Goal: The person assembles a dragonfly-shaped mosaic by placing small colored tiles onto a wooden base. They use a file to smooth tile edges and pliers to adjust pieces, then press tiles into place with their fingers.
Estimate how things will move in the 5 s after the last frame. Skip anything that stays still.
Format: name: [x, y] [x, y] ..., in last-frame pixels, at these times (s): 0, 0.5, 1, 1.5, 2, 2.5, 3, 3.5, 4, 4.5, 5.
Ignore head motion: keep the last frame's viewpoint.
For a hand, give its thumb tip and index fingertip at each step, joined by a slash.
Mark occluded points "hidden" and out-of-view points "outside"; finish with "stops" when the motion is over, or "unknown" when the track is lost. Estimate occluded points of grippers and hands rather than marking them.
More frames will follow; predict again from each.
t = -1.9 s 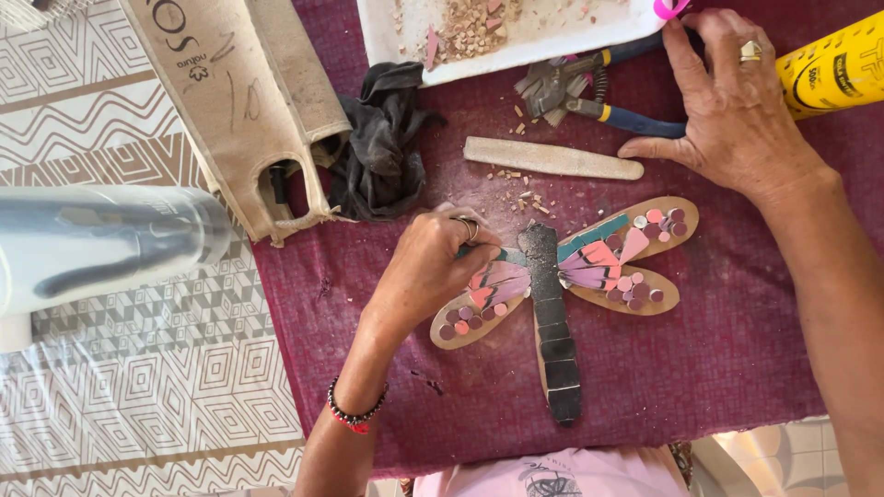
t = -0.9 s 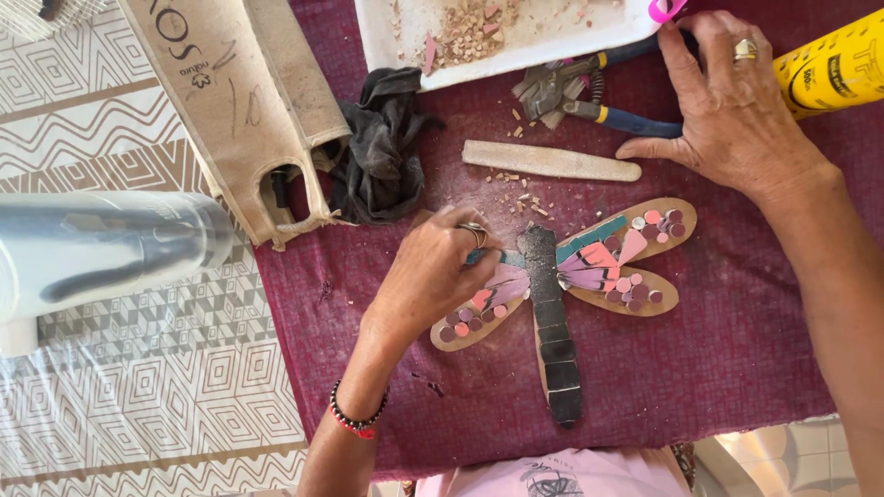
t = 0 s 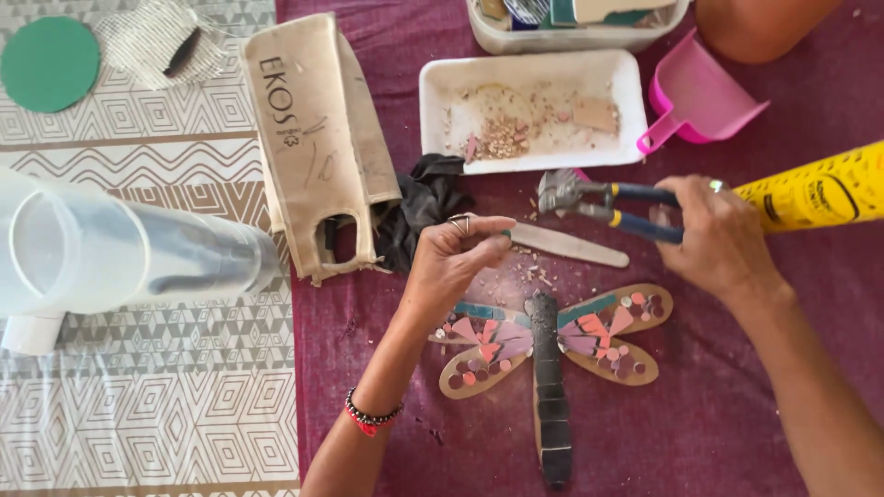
blue-handled tile nippers: [597, 202] [573, 228] [571, 234] [576, 240] [576, 245] [604, 214] [588, 191] stops
small teal tile piece: [506, 235] [508, 236] [515, 240] [513, 239] [512, 238] [511, 237] [511, 241] [524, 252] [511, 304] [508, 308] [505, 308]
left hand: [506, 239]/[515, 226] [507, 238]/[509, 233] [508, 238]/[513, 233] [509, 246]/[519, 243] [509, 255]/[519, 252] [508, 241]/[514, 216] [513, 245]/[510, 234] [526, 263]/[516, 247] [508, 309]/[513, 296] [464, 283]/[472, 281] [489, 296]/[476, 301]
right hand: [660, 210]/[664, 192] [638, 233]/[627, 202] [630, 251]/[625, 207] [634, 260]/[622, 216] [633, 252]/[623, 225] [631, 251]/[660, 208] [608, 246]/[652, 162] [563, 268]/[560, 251] [512, 307]/[512, 300] [508, 316]/[516, 271] [511, 313]/[510, 265]

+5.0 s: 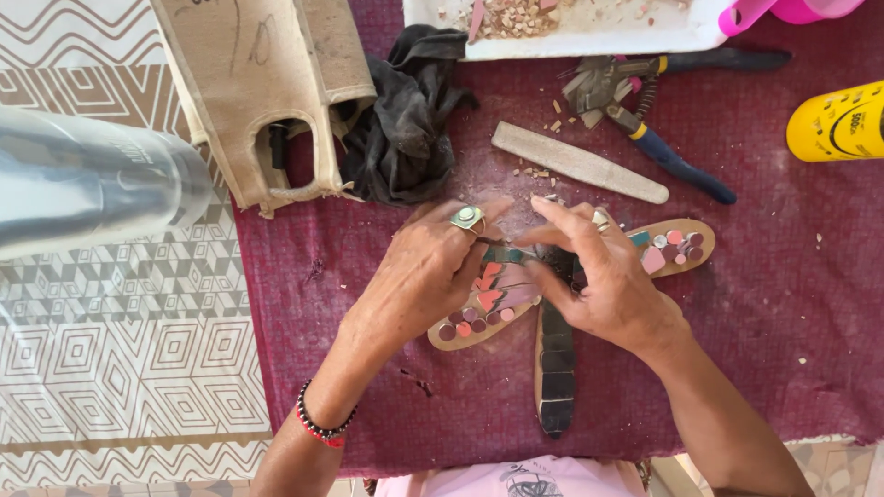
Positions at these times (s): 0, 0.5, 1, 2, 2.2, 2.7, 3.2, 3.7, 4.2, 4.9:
small teal tile piece: [515, 255] [525, 257] [530, 261] [534, 260] [534, 260] hidden hidden hidden hidden hidden
left hand: [497, 242]/[479, 247] [499, 258]/[483, 246] [499, 260]/[483, 248] [487, 263]/[503, 220] [440, 239]/[467, 180] [435, 255]/[467, 201] [440, 256]/[466, 202] [452, 256]/[446, 243] [442, 245]/[450, 229] [434, 241]/[446, 239]
right hand: [521, 260]/[526, 201] [521, 259]/[519, 205] [540, 251]/[525, 203] [562, 234]/[547, 189] [531, 254]/[544, 203] [497, 279]/[506, 215] [504, 281]/[509, 223] [500, 294]/[485, 248] [503, 280]/[495, 223] [492, 280]/[480, 221]

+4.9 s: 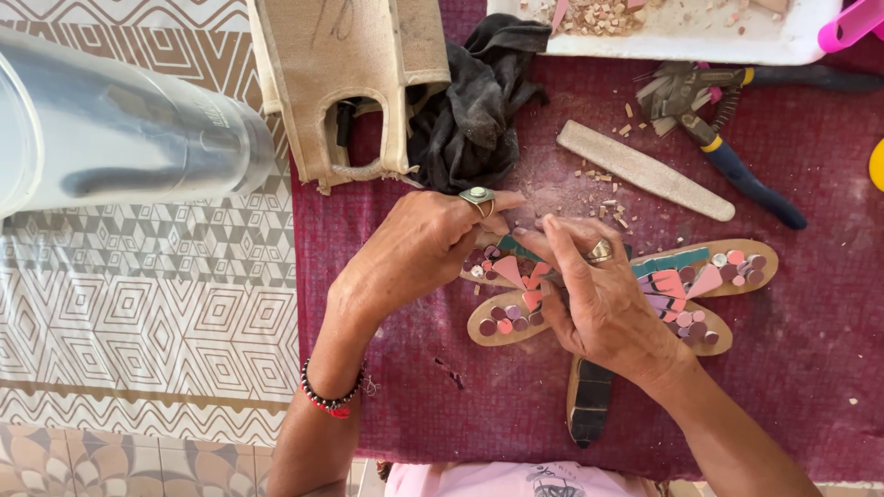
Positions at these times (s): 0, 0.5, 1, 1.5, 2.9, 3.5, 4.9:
left hand: [489, 232]/[502, 231] [473, 230]/[511, 205] [494, 235]/[524, 212] [509, 236]/[504, 238] [535, 261]/[532, 243] [533, 254]/[532, 243] [527, 256]/[513, 246]
right hand: [542, 278]/[542, 216] [562, 273]/[573, 213] [545, 292]/[546, 239] [567, 279]/[596, 216] [585, 262]/[633, 200] [570, 270]/[599, 208] [562, 270]/[588, 213]

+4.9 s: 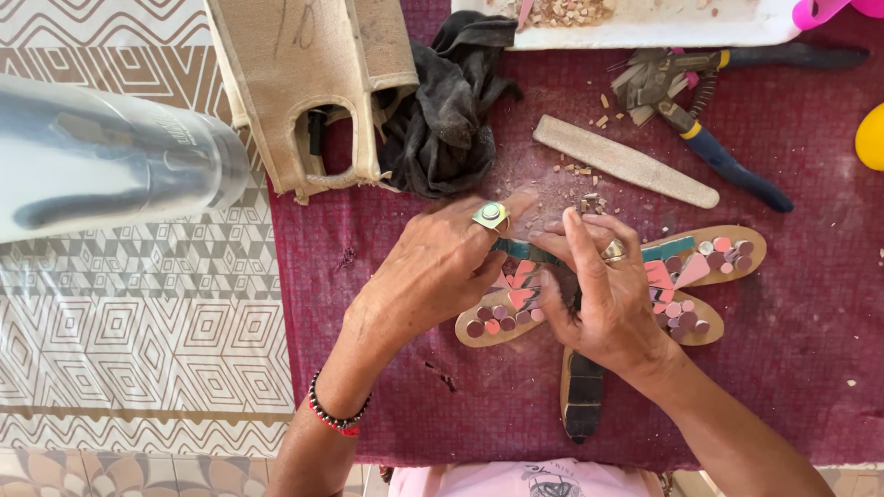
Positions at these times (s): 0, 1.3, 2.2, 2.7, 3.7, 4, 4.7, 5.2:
left hand: [508, 256]/[493, 247] [474, 239]/[505, 187] [489, 258]/[487, 231] [489, 244]/[486, 228] [477, 237]/[511, 165] [477, 238]/[511, 181] [484, 235]/[508, 213] [453, 237]/[492, 199]
right hand: [544, 268]/[564, 210] [545, 269]/[572, 216] [545, 269]/[569, 211] [546, 269]/[566, 213] [541, 274]/[569, 224] [545, 268]/[569, 222] [530, 282]/[542, 227] [521, 288]/[532, 225]

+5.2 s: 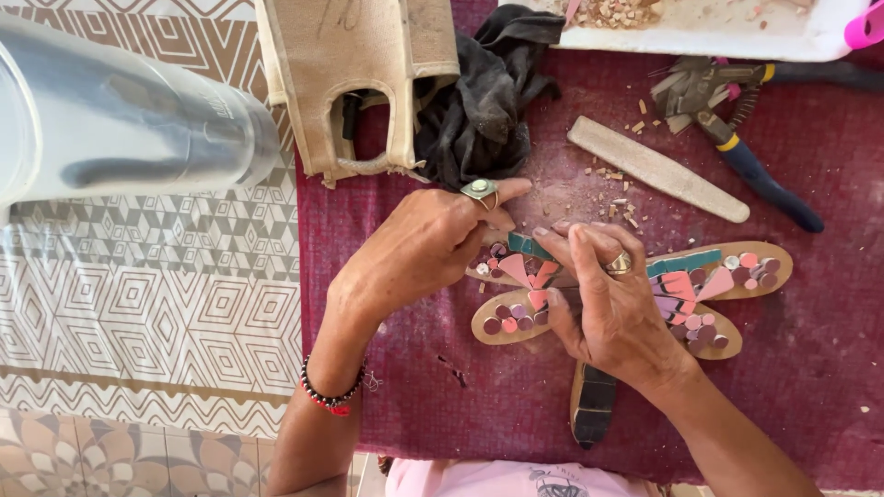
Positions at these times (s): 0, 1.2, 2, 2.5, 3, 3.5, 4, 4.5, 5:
small teal tile piece: hidden [463, 251] [472, 258] [479, 263] [468, 263] [473, 235] [493, 241] stops
left hand: [481, 233]/[524, 198] [467, 222]/[477, 217] [454, 244]/[487, 240] [429, 174]/[411, 126] [460, 270]/[468, 244] [465, 233]/[468, 216] [487, 241]/[500, 221] [476, 229]/[499, 200] [487, 236]/[498, 203]
right hand: [547, 289]/[567, 226] [542, 300]/[543, 251] [634, 248]/[650, 196] [712, 199]/[732, 161] [696, 214]/[698, 185] stops

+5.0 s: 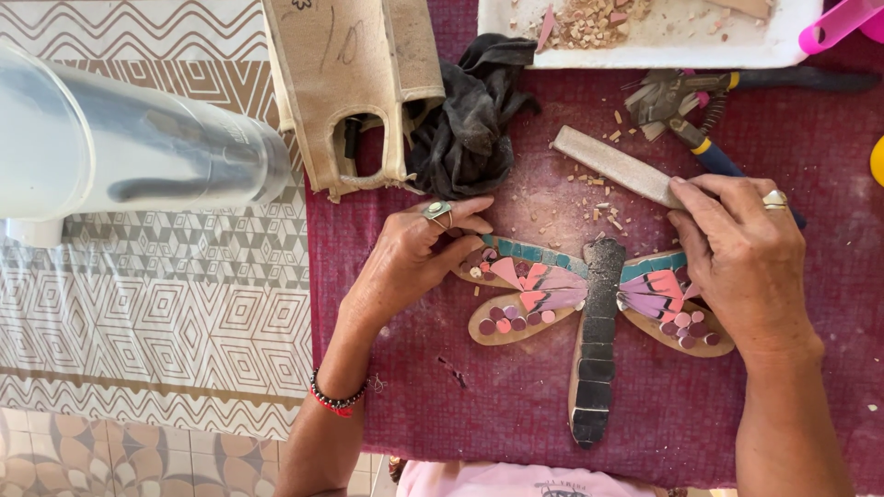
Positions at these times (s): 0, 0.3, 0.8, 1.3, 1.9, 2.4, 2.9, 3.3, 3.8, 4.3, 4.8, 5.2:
left hand: [479, 237]/[487, 206] [481, 237]/[491, 219] [481, 238]/[490, 224] [480, 235]/[490, 216] [483, 238]/[493, 215] [470, 234]/[484, 196] [472, 234]/[486, 210] [464, 230]/[478, 200] [462, 239]/[483, 203] [460, 239]/[481, 206] [462, 238]/[478, 208] [439, 219]/[449, 196]
right hand: [679, 206]/[673, 181] [677, 206]/[673, 181] [677, 207]/[674, 180] [678, 207]/[674, 180] [679, 206]/[673, 181] [679, 206]/[674, 181] [680, 206]/[676, 181] [706, 204]/[689, 180] [546, 268]/[535, 200] [542, 269]/[532, 200] [554, 264]/[559, 195] [732, 244]/[772, 181]

